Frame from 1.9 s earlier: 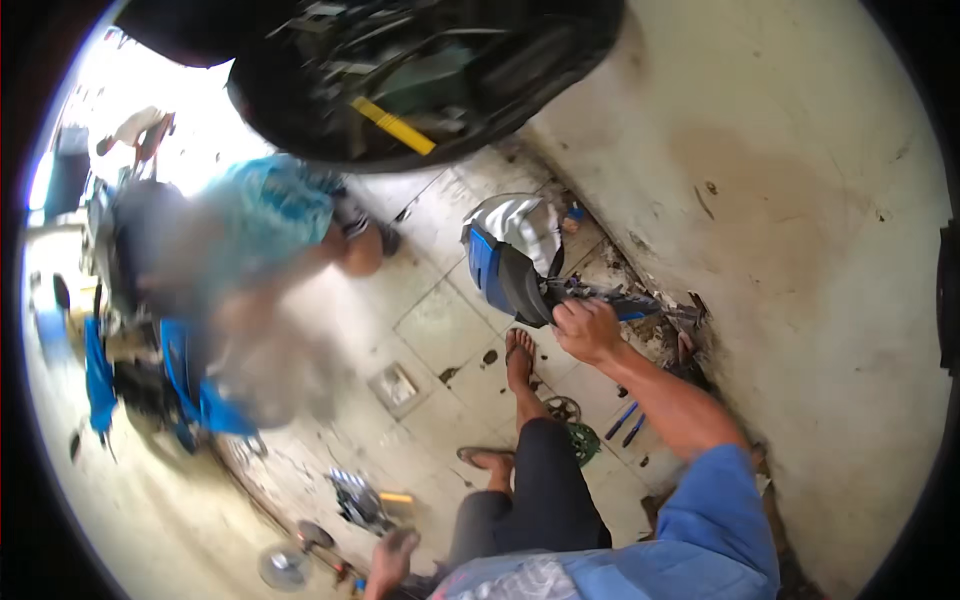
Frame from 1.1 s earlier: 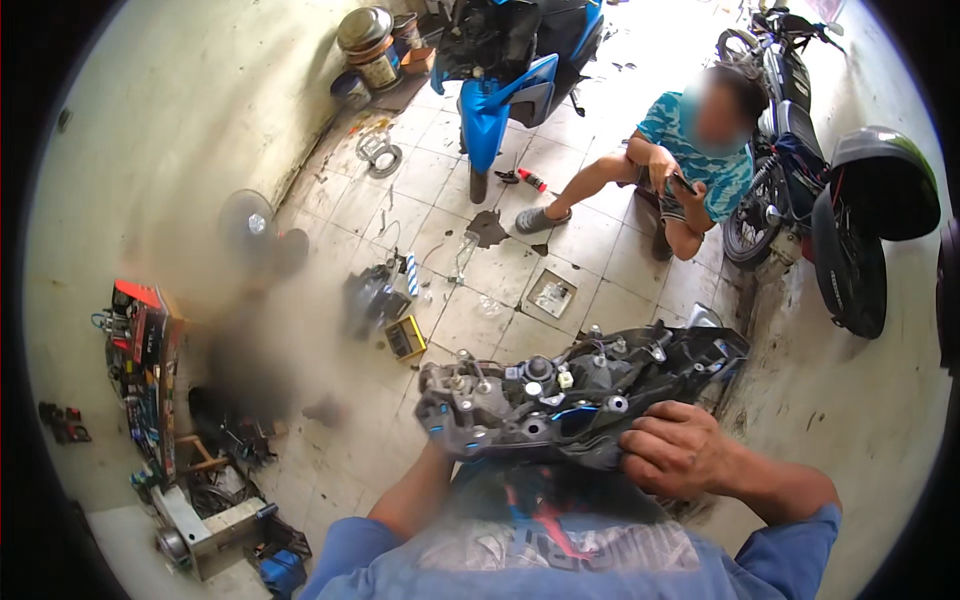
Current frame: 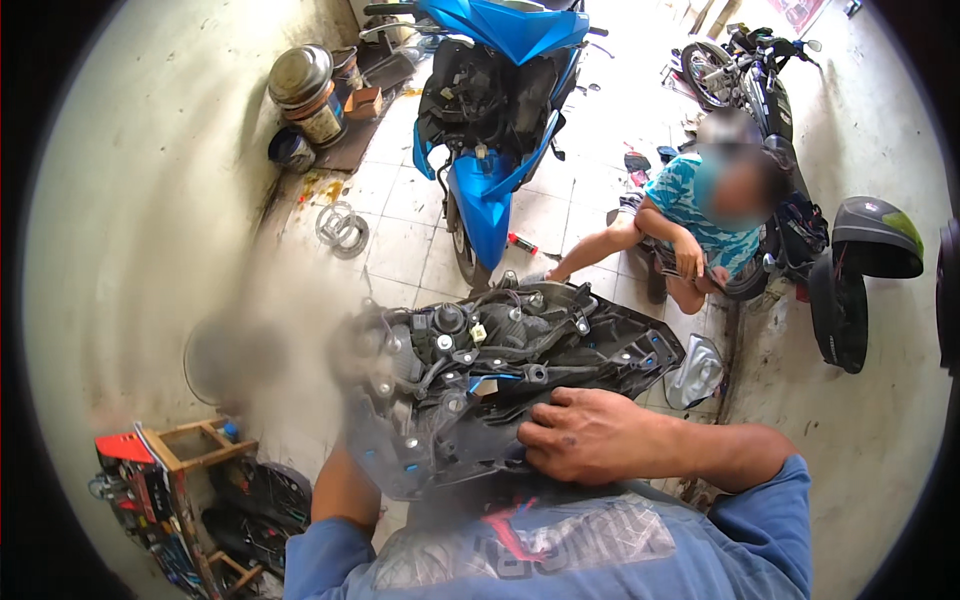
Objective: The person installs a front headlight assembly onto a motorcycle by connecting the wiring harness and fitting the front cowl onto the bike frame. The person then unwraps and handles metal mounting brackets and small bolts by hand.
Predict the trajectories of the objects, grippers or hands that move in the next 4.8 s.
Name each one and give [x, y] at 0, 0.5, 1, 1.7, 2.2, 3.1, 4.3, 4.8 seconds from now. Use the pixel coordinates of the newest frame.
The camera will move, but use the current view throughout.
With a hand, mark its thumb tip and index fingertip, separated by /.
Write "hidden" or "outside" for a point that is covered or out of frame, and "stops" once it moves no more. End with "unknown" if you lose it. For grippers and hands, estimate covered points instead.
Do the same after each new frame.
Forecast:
blue and black front cowl with headlight assembly: [495, 382] [467, 175] [444, 123] [430, 98] [438, 92] [439, 117] [451, 129] [449, 112]
left hand: [364, 376]/[386, 342] [374, 171]/[378, 157] [393, 116]/[408, 115] [439, 81]/[441, 81] [436, 98]/[431, 99] [399, 98]/[413, 104] [399, 95]/[412, 94] [397, 89]/[406, 92]
right hand: [552, 459]/[559, 450] [501, 185]/[502, 183] [430, 108]/[442, 114] [413, 102]/[420, 107] [428, 94]/[436, 100] [421, 115]/[426, 118] [467, 110]/[469, 117] [457, 93]/[469, 108]

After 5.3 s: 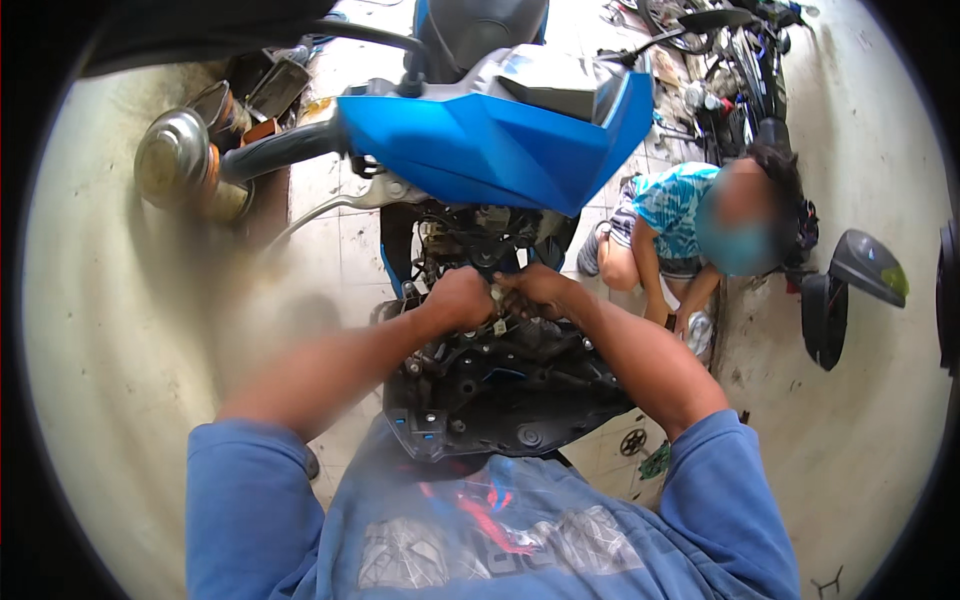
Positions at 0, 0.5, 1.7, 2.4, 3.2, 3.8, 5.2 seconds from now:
blue and black front cowl with headlight assembly: [502, 375] [497, 378] [502, 379] [514, 373] [498, 367] [498, 363] [519, 348]
left hand: [493, 313]/[477, 307] [478, 296]/[466, 291] [480, 296]/[478, 280] [472, 301]/[471, 294] [387, 388]/[411, 391] [404, 345]/[403, 360] [348, 157]/[361, 155]
right hand: [494, 276]/[498, 296] [484, 288]/[482, 300] [487, 289]/[477, 269] [490, 300]/[479, 290] [515, 312]/[500, 310] [507, 316]/[503, 312] [501, 316]/[500, 310]

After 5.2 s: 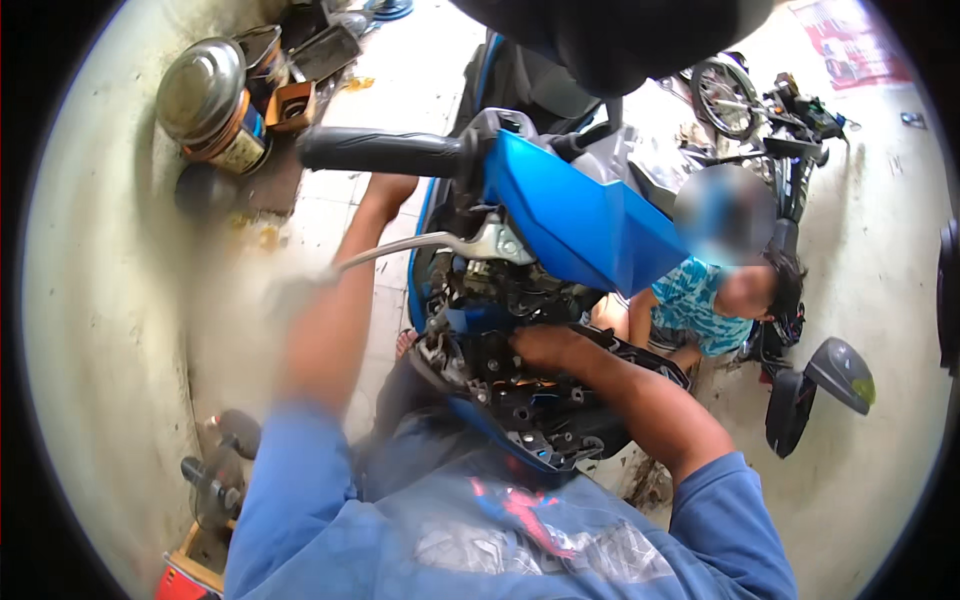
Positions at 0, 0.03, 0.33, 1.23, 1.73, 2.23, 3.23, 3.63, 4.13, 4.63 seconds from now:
blue and black front cowl with headlight assembly: [540, 387] [547, 383] [549, 374] [551, 365] [540, 367] [548, 365] [560, 385] [572, 384] stops
left hand: [439, 148]/[450, 151] [460, 140]/[470, 143] [506, 138]/[513, 139] [487, 138]/[492, 136] [450, 128]/[454, 125] [433, 296]/[445, 312] [453, 314]/[456, 330] [457, 307]/[459, 326] [463, 307]/[463, 327] [464, 308]/[470, 325]
right hand: [532, 353]/[529, 346] [532, 350]/[530, 344] [532, 339]/[531, 337] [542, 340]/[541, 335] [537, 341]/[534, 337] [539, 339]/[536, 334] [549, 351]/[536, 347] [580, 353]/[564, 344] [543, 341]/[553, 355] [549, 345]/[547, 345]

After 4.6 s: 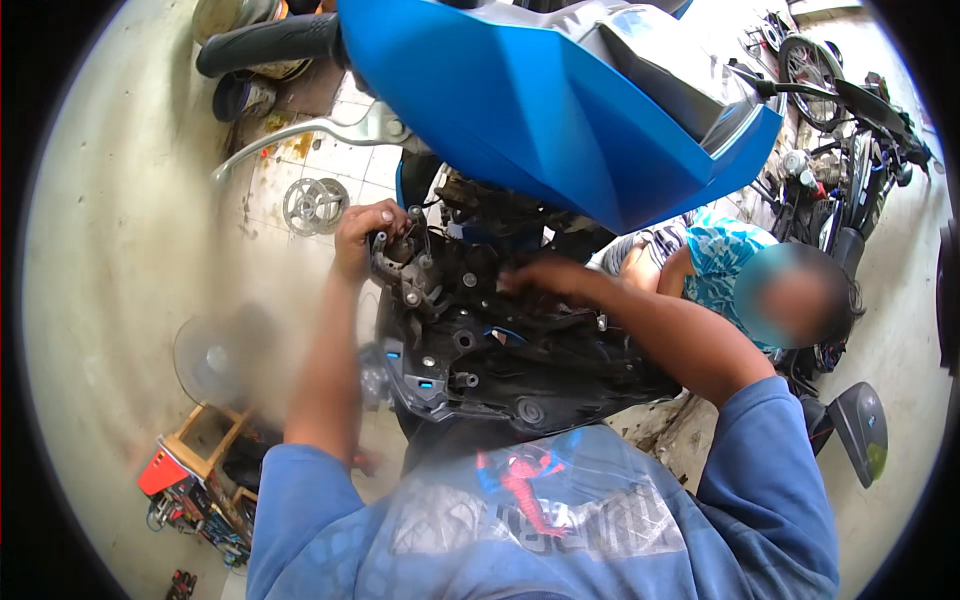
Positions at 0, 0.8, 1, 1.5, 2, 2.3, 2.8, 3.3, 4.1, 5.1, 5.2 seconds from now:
blue and black front cowl with headlight assembly: [513, 333] [505, 340] [508, 336] [513, 335] [508, 336] [507, 332] [502, 334] [520, 329] [538, 320] [480, 258] [483, 246]
left hand: [380, 215]/[392, 235] [374, 230]/[381, 249] [378, 231]/[384, 249] [380, 230]/[388, 248] [374, 229]/[384, 247] [373, 224]/[381, 243] [373, 220]/[382, 239] [379, 219]/[382, 241] [414, 222]/[450, 230] [386, 197]/[398, 195] [400, 201]/[408, 193]
right hand: [498, 274]/[504, 275] [500, 273]/[491, 264] [504, 285]/[504, 278] [515, 309]/[531, 287] [495, 296]/[508, 284] [499, 302]/[507, 276] [488, 288]/[504, 273] [590, 301]/[590, 268] [595, 318]/[623, 266] [582, 311]/[607, 266] [589, 307]/[609, 265]

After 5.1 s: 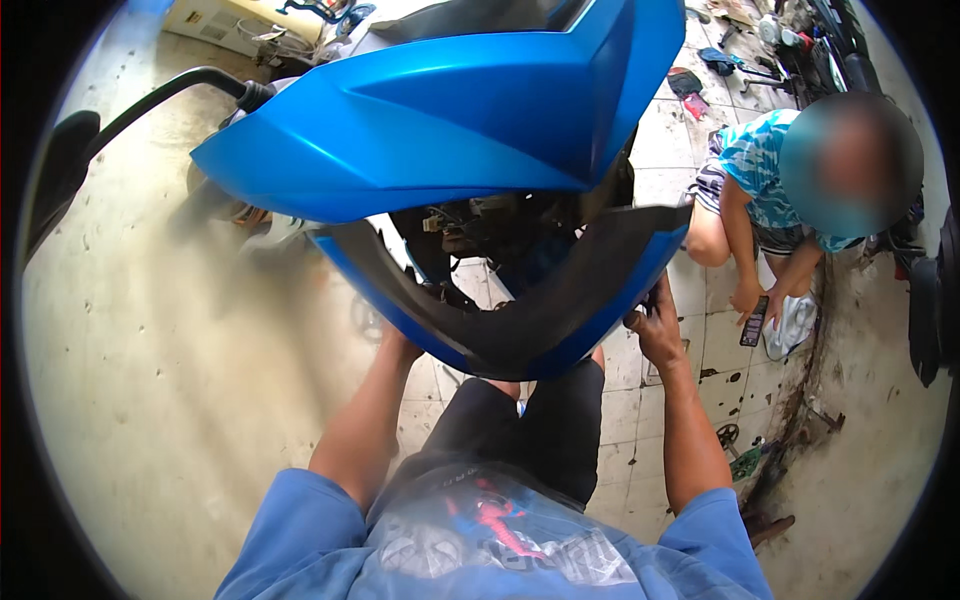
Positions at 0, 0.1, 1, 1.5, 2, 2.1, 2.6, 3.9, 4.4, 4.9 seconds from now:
blue and black front cowl with headlight assembly: [502, 307] [499, 295] [507, 276] [518, 237] [556, 186] [555, 188] [539, 180] [518, 169] [499, 172] [477, 266]
left hand: [400, 289]/[414, 281] [413, 286]/[420, 275] [388, 265]/[396, 264] [424, 257]/[418, 239] [460, 255]/[458, 228] [457, 255]/[452, 227] [442, 250]/[437, 232] [502, 267]/[510, 267] [479, 267]/[491, 266] [425, 328]/[442, 304]
right hand: [616, 318]/[636, 253] [622, 309]/[639, 250] [602, 299]/[619, 262] [606, 266]/[632, 235] [653, 191]/[659, 181] [650, 194]/[659, 184] [660, 223]/[669, 212] [627, 258]/[610, 248] [606, 270]/[600, 264] [432, 406]/[428, 397]

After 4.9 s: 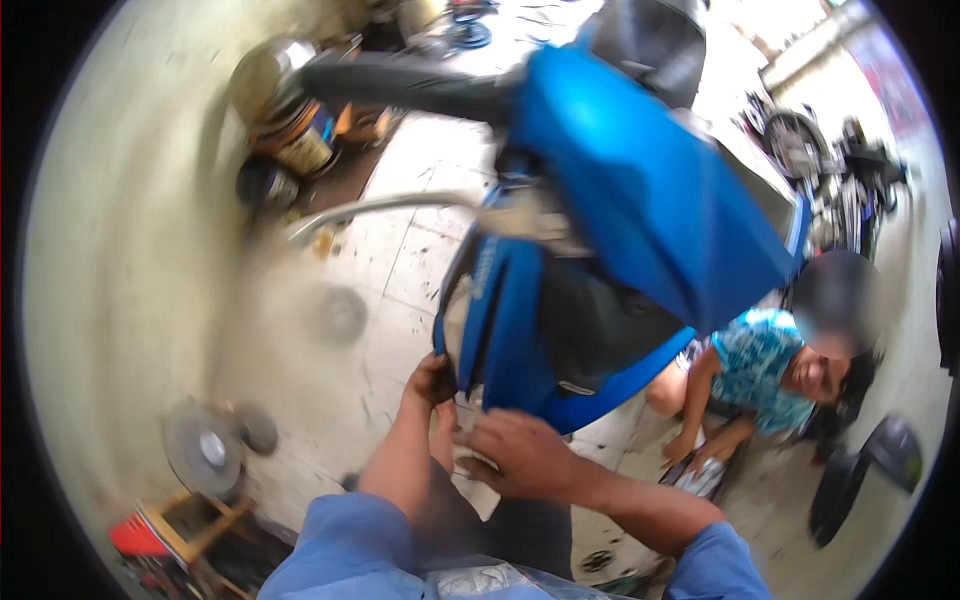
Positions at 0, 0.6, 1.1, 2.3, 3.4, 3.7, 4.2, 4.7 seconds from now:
blue and black front cowl with headlight assembly: [555, 327] [495, 343] [470, 326] [530, 282] [591, 288] [590, 300] [588, 304] [612, 298]
left hand: [437, 357]/[460, 341] [444, 370]/[457, 354] [439, 353]/[449, 336] [471, 259]/[447, 218] [503, 249]/[481, 237] [503, 252]/[477, 244] [500, 243]/[474, 235] [520, 178]/[522, 151]
right hand: [471, 454]/[473, 442] [430, 336]/[424, 304] [426, 319]/[421, 285] [639, 374]/[647, 362] [675, 348]/[673, 334] [675, 344]/[675, 331] [672, 342]/[677, 332] [682, 331]/[693, 317]

